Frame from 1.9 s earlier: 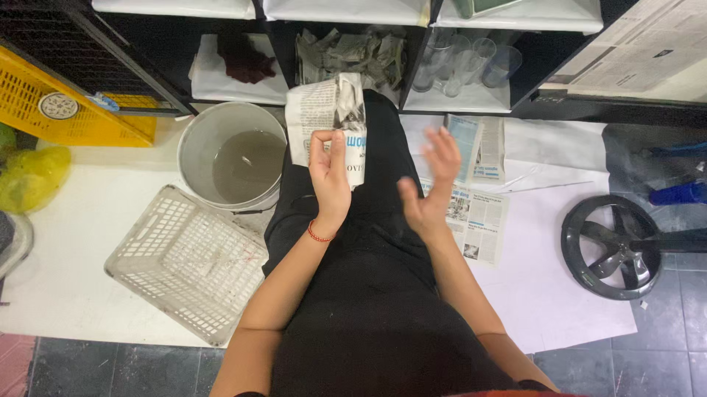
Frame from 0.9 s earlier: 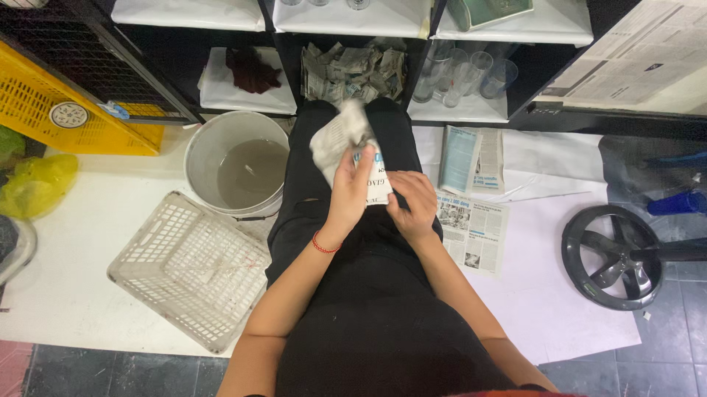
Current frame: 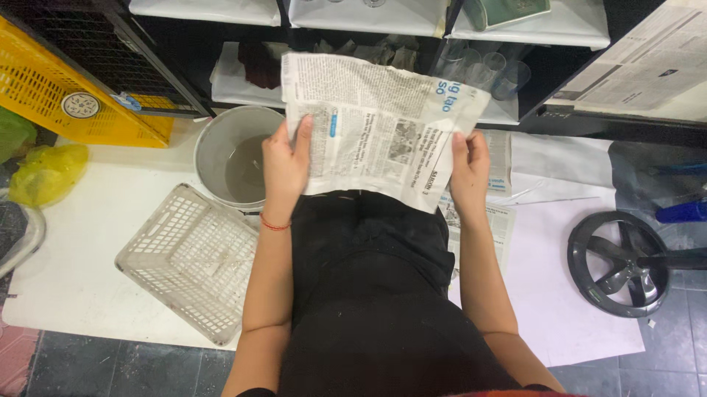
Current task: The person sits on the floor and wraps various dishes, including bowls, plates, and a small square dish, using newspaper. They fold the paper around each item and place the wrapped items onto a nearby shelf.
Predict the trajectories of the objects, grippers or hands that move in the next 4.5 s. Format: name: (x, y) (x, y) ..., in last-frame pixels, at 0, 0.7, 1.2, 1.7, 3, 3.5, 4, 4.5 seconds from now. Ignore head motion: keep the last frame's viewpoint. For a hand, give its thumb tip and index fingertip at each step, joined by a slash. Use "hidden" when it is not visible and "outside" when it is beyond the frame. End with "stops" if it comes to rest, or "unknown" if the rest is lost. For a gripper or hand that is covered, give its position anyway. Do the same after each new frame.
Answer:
newspaper sheet with blue headline: (378, 130) (318, 94) (314, 85) (315, 83) (232, 135) (254, 135) (251, 183) (250, 149)
small brown ceramic cup: hidden outside outside outside (347, 158) (312, 177) (304, 209) (303, 183)
left hand: (308, 119)/(308, 122) (323, 98)/(326, 85) (317, 87)/(322, 73) (317, 83)/(324, 67) (299, 192)/(280, 134) (314, 186)/(327, 173) (328, 213)/(323, 192) (300, 187)/(311, 175)
right hand: (457, 135)/(450, 136) outside outside outside (337, 181)/(350, 141) (329, 199)/(322, 159) (331, 221)/(320, 190) (320, 202)/(321, 172)

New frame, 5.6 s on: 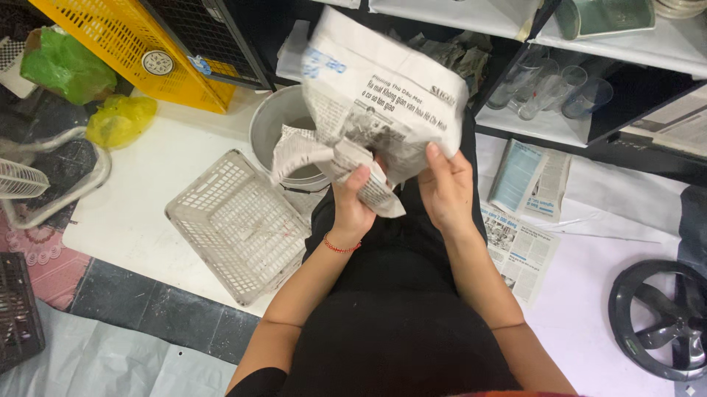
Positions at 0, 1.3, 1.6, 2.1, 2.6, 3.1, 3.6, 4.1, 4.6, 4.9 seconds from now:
newspaper sheet with blue headline: (376, 116) (384, 130) (393, 138) (392, 146) (410, 169) (429, 164) (439, 173) (430, 183) (430, 191) (441, 186)
left hand: (364, 171)/(364, 156) (371, 165)/(366, 126) (387, 166)/(376, 127) (391, 186)/(379, 143) (413, 216)/(407, 184) (393, 178)/(394, 161) (400, 196)/(409, 181) (399, 200)/(396, 155) (404, 198)/(421, 175) (406, 205)/(425, 188)
right hand: (435, 146)/(421, 129) (399, 189)/(403, 188) (400, 201)/(405, 196) (389, 183)/(402, 158) (403, 210)/(400, 205) (428, 191)/(421, 173) (439, 192)/(440, 160) (423, 196)/(416, 173) (442, 185)/(423, 171) (451, 182)/(435, 167)

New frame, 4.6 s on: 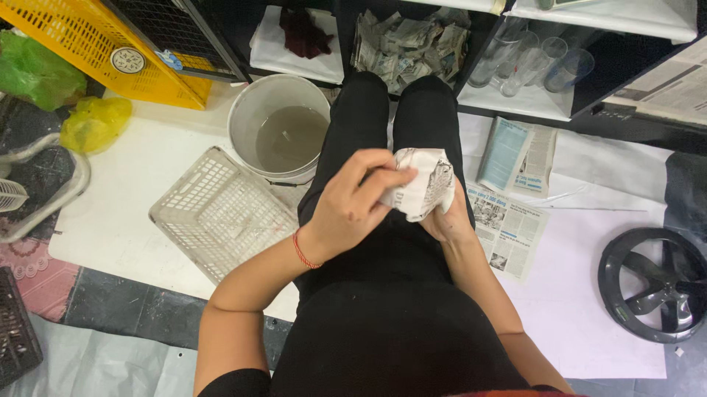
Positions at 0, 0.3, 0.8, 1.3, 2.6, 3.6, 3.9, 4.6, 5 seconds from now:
newspaper sheet with blue headline: (422, 182) (433, 177) (414, 181) (427, 178) (419, 192) (448, 163) (457, 158) (418, 127) (422, 118)
left hand: (395, 194)/(411, 169) (397, 201)/(416, 184) (396, 186)/(398, 175) (403, 184)/(409, 173) (404, 195)/(427, 172) (430, 157)/(449, 138) (442, 154)/(460, 129) (434, 155)/(417, 102) (427, 143)/(428, 90)
right hand: (435, 173)/(415, 159) (444, 171)/(427, 155) (414, 181)/(413, 166) (425, 178)/(426, 160) (423, 185)/(427, 174) (471, 196)/(465, 154) (445, 183)/(471, 154) (420, 165)/(456, 108) (408, 145)/(439, 86)

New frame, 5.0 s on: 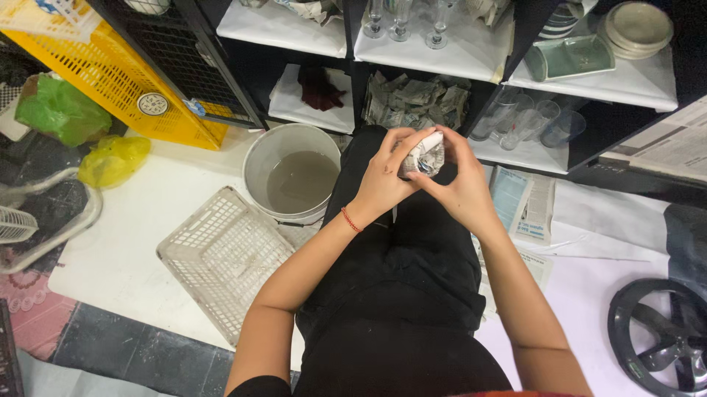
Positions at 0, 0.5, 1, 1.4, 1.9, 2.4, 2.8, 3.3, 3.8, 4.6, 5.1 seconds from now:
newspaper sheet with blue headline: (424, 154) (490, 2) outside outside hidden hidden hidden hidden hidden hidden hidden
left hand: (428, 176)/(430, 130) (447, 81)/(430, 25) (442, 72)/(429, 28) (436, 72)/(425, 32) (424, 92)/(419, 55) (387, 206)/(389, 203) (348, 313)/(350, 303) (355, 269)/(350, 265) (354, 287)/(353, 284) (407, 156)/(408, 146) (419, 136)/(409, 97)
right hand: (411, 177)/(439, 127) (483, 17)/outside outside outside (449, 19)/outside (399, 145)/(399, 129) (398, 293)/(395, 284) (399, 276)/(404, 270) (389, 288)/(394, 283) (404, 104)/(411, 100) (433, 113)/(437, 111)

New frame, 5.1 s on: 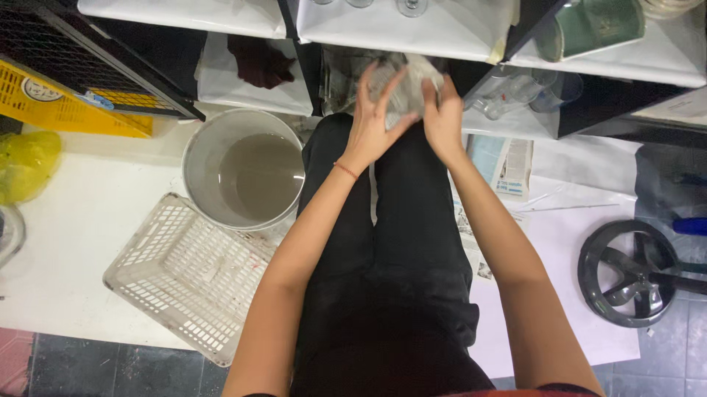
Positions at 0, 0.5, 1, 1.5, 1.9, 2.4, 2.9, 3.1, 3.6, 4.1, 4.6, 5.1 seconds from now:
crumpled newspaper sheet with photo and blue lettering: (407, 88) (479, 159) (475, 173) (459, 193) (431, 182) (430, 186) (389, 146) (383, 137) (514, 143) (510, 156) (490, 202) (460, 213)
small round cream plate: outside outside outside outside outside hidden hidden hidden outside (636, 17) (668, 162) (582, 254)
left hand: (417, 120)/(402, 71) (461, 216)/(474, 175) (395, 192)/(417, 181) (363, 184)/(363, 165) (395, 182)/(385, 144) (442, 209)/(427, 164) (349, 177)/(354, 147) (406, 149)/(411, 130) (498, 143)/(517, 141) (483, 151)/(502, 124) (445, 187)/(478, 190) (464, 256)/(484, 219)
right hand: (429, 83)/(432, 78) (525, 158)/(493, 127) (530, 194)/(511, 170) (536, 202)/(568, 212) (481, 203)/(500, 199) (468, 205)/(483, 203) (454, 200)/(454, 185) (552, 139)/(552, 131) (627, 43)/(642, 19) (646, 25)/(653, 34) (667, 195)/(677, 189) (565, 274)/(574, 273)

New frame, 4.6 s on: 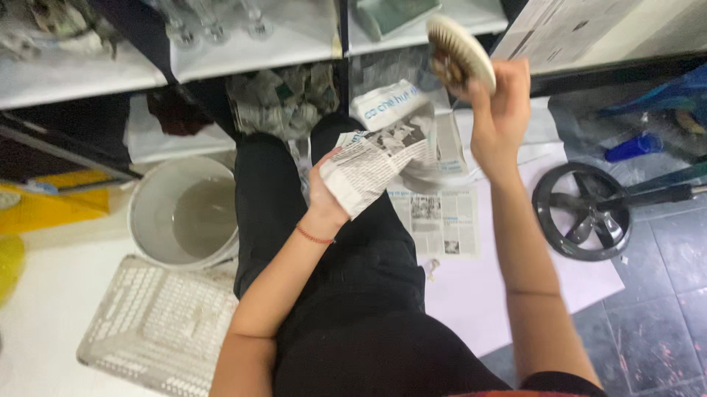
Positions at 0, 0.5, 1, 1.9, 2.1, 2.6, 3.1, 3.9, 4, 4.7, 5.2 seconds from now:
crumpled newspaper sheet with photo and blue lettering: (381, 149) (337, 158) (341, 156) (345, 172) (343, 168) (362, 180) (375, 170) (349, 171) (349, 172) (348, 164) (345, 167)
small round cream plate: (461, 55) (420, 153) (331, 180) (350, 171) (345, 173) (354, 170) (351, 169) hidden hidden hidden hidden
left hand: (338, 149)/(367, 142) (354, 195)/(360, 158) (396, 245)/(386, 220) (307, 171)/(305, 172) (303, 174)/(303, 178) (368, 213)/(360, 178) (357, 206)/(359, 176) (337, 207)/(356, 175) (338, 200)/(357, 177) (342, 198)/(343, 208) (321, 203)/(338, 182)
right hand: (472, 81)/(478, 74) (431, 177)/(439, 175) (368, 208)/(361, 198) (366, 204)/(361, 197) (368, 202)/(359, 194) (369, 199)/(369, 183) (398, 181)/(401, 178) (349, 227)/(347, 193) (370, 218)/(360, 199) (359, 203)/(360, 199) (356, 184)/(359, 182)

